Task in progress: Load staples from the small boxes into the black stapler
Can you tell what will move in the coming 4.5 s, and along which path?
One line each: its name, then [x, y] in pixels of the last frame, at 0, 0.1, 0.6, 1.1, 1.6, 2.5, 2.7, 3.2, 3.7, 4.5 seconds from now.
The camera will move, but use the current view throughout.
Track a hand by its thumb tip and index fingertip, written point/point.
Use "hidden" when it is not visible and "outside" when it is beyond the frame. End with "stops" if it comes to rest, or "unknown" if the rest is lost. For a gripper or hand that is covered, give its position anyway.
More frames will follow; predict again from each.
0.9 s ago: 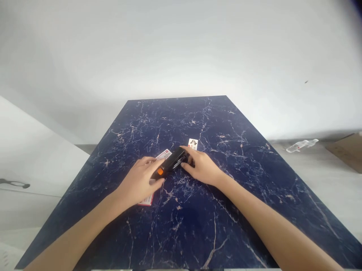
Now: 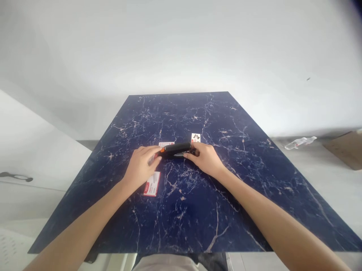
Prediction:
red and white staple box: [152, 184] [152, 184] [152, 184] [153, 180] [180, 167] [171, 164] [164, 163] [162, 160] [159, 160] [164, 160]
left hand: [157, 158]/[161, 151] [157, 157]/[161, 150] [155, 160]/[160, 150] [160, 189]/[160, 176] [171, 177]/[174, 169] [163, 167]/[161, 165] [157, 163]/[155, 163] [154, 161]/[152, 161] [153, 159]/[151, 159] [156, 163]/[156, 161]
right hand: [185, 155]/[191, 155] [185, 155]/[190, 155] [196, 155]/[194, 152] [197, 153]/[195, 155] [177, 170]/[172, 164] [178, 164]/[176, 158] [183, 158]/[179, 154] [182, 166]/[179, 164] [195, 151]/[201, 150] [190, 150]/[190, 169]

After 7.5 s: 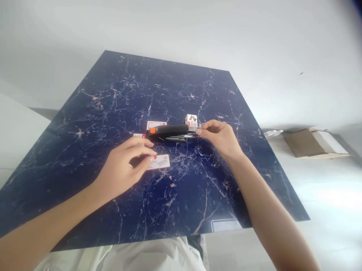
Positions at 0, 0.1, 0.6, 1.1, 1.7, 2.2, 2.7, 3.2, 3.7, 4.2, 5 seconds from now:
black stapler with orange button: [169, 132] [169, 132] [169, 132] [169, 132] [169, 132] [169, 132] [172, 132] [180, 143] [181, 139] [178, 140] [178, 141]
red and white staple box: [140, 137] [140, 137] [140, 137] [140, 137] [140, 137] [140, 137] [140, 137] [140, 137] [140, 137] [140, 137] [147, 145]
left hand: [151, 155]/[154, 156] [152, 155]/[154, 156] [151, 156]/[154, 158] [151, 157]/[155, 158] [148, 150]/[153, 149] [148, 147]/[153, 133] [152, 142]/[151, 131] [172, 166]/[175, 141] [179, 161]/[179, 128] [179, 160]/[174, 124] [154, 145]/[157, 133]
right hand: [198, 131]/[203, 131] [196, 132]/[200, 132] [193, 137]/[191, 135] [195, 136]/[192, 135] [199, 136]/[194, 136] [206, 130]/[204, 125] [188, 147]/[191, 117] [188, 141]/[190, 115] [186, 124]/[184, 109] [183, 123]/[175, 119] [184, 131]/[180, 121]

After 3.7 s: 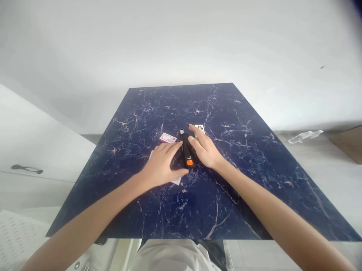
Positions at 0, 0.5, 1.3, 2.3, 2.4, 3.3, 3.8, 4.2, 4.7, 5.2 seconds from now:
red and white staple box: [176, 180] [176, 180] [176, 180] [168, 185] [169, 192] [179, 158] [177, 162] stops
red and white staple box: [152, 155] [152, 155] [161, 156] [177, 159] [177, 159] hidden hidden hidden hidden hidden
small box with red-bordered label: [168, 139] [168, 139] [168, 139] [168, 139] [168, 139] [168, 139] [168, 143] [160, 138] [178, 154] [178, 158]
left hand: [187, 168]/[185, 141] [188, 168]/[181, 138] [167, 156]/[168, 147] [155, 189]/[173, 176] [158, 195]/[179, 183] [176, 159]/[178, 142] [167, 148]/[171, 134] [163, 146]/[160, 130] [180, 169]/[177, 138] [179, 172]/[178, 146]
right hand: [190, 137]/[188, 125] [187, 137]/[182, 134] [188, 143]/[186, 135] [193, 141]/[189, 139] [193, 141]/[188, 141] [196, 140]/[189, 136] [203, 134]/[204, 120] [195, 134]/[199, 123] [200, 134]/[204, 123] [199, 138]/[201, 127]

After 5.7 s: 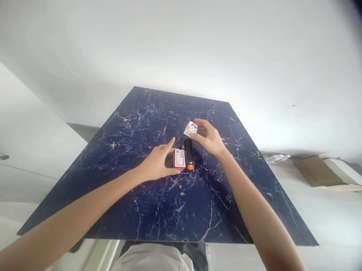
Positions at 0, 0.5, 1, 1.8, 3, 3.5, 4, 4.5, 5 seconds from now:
black stapler with orange button: [189, 155] [189, 155] [189, 155] [256, 142] stops
small box with red-bordered label: [179, 159] [179, 160] [181, 159] [247, 144] stops
small white box with black picture: [191, 129] [177, 144] [181, 144] [243, 134] stops
left hand: [182, 172]/[178, 139] [170, 152]/[171, 133] [178, 172]/[179, 146] [249, 152]/[241, 141] [195, 186]/[201, 186] [195, 186]/[201, 184] [187, 180]/[204, 159] [188, 173]/[195, 158] [187, 169]/[195, 159]
right hand: [193, 135]/[195, 121] [195, 133]/[195, 137] [189, 150]/[195, 157] [270, 140]/[263, 141] [185, 183]/[178, 166] [188, 185]/[178, 160] [190, 181]/[186, 154] [190, 179]/[182, 155] [188, 176]/[189, 147]

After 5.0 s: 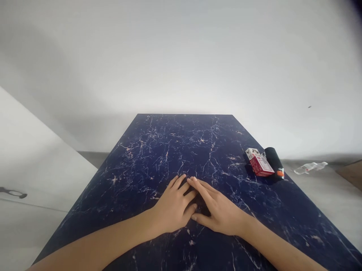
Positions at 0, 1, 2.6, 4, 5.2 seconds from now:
black stapler with orange button: [274, 163] [274, 163] [274, 163] [250, 163] [137, 170]
small box with red-bordered label: [262, 166] [262, 166] [262, 166] [241, 164] [130, 172]
small white box with black picture: [252, 154] [252, 154] [252, 154] [232, 154] [136, 157]
left hand: [194, 205]/[201, 190] [193, 204]/[201, 192] [193, 202]/[200, 189] [151, 190]/[155, 176] [136, 179]/[137, 159]
right hand: [195, 215]/[193, 178] [194, 216]/[183, 189] [201, 200]/[190, 186] [241, 156]/[240, 152] [143, 151]/[144, 161]

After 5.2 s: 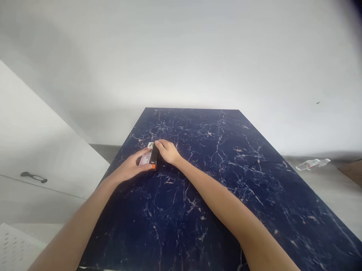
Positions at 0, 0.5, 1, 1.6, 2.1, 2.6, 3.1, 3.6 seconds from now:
black stapler with orange button: [154, 156] [159, 157] [164, 158] [168, 156] [171, 156] [175, 154] stops
red and white staple box: [270, 160] [270, 160] [270, 160] [270, 160] [146, 160] [143, 150] [153, 156] [163, 164]
left hand: [151, 165]/[150, 149] [153, 170]/[152, 149] [154, 166]/[154, 150] [145, 161]/[144, 147] [143, 157]/[143, 156] [145, 157]/[140, 147] [154, 164]/[154, 151] [159, 169]/[164, 161]
right hand: [157, 141]/[157, 150] [160, 141]/[164, 151] [166, 141]/[163, 147] [180, 151]/[173, 150] [181, 147]/[176, 147] [184, 137]/[185, 135] stops

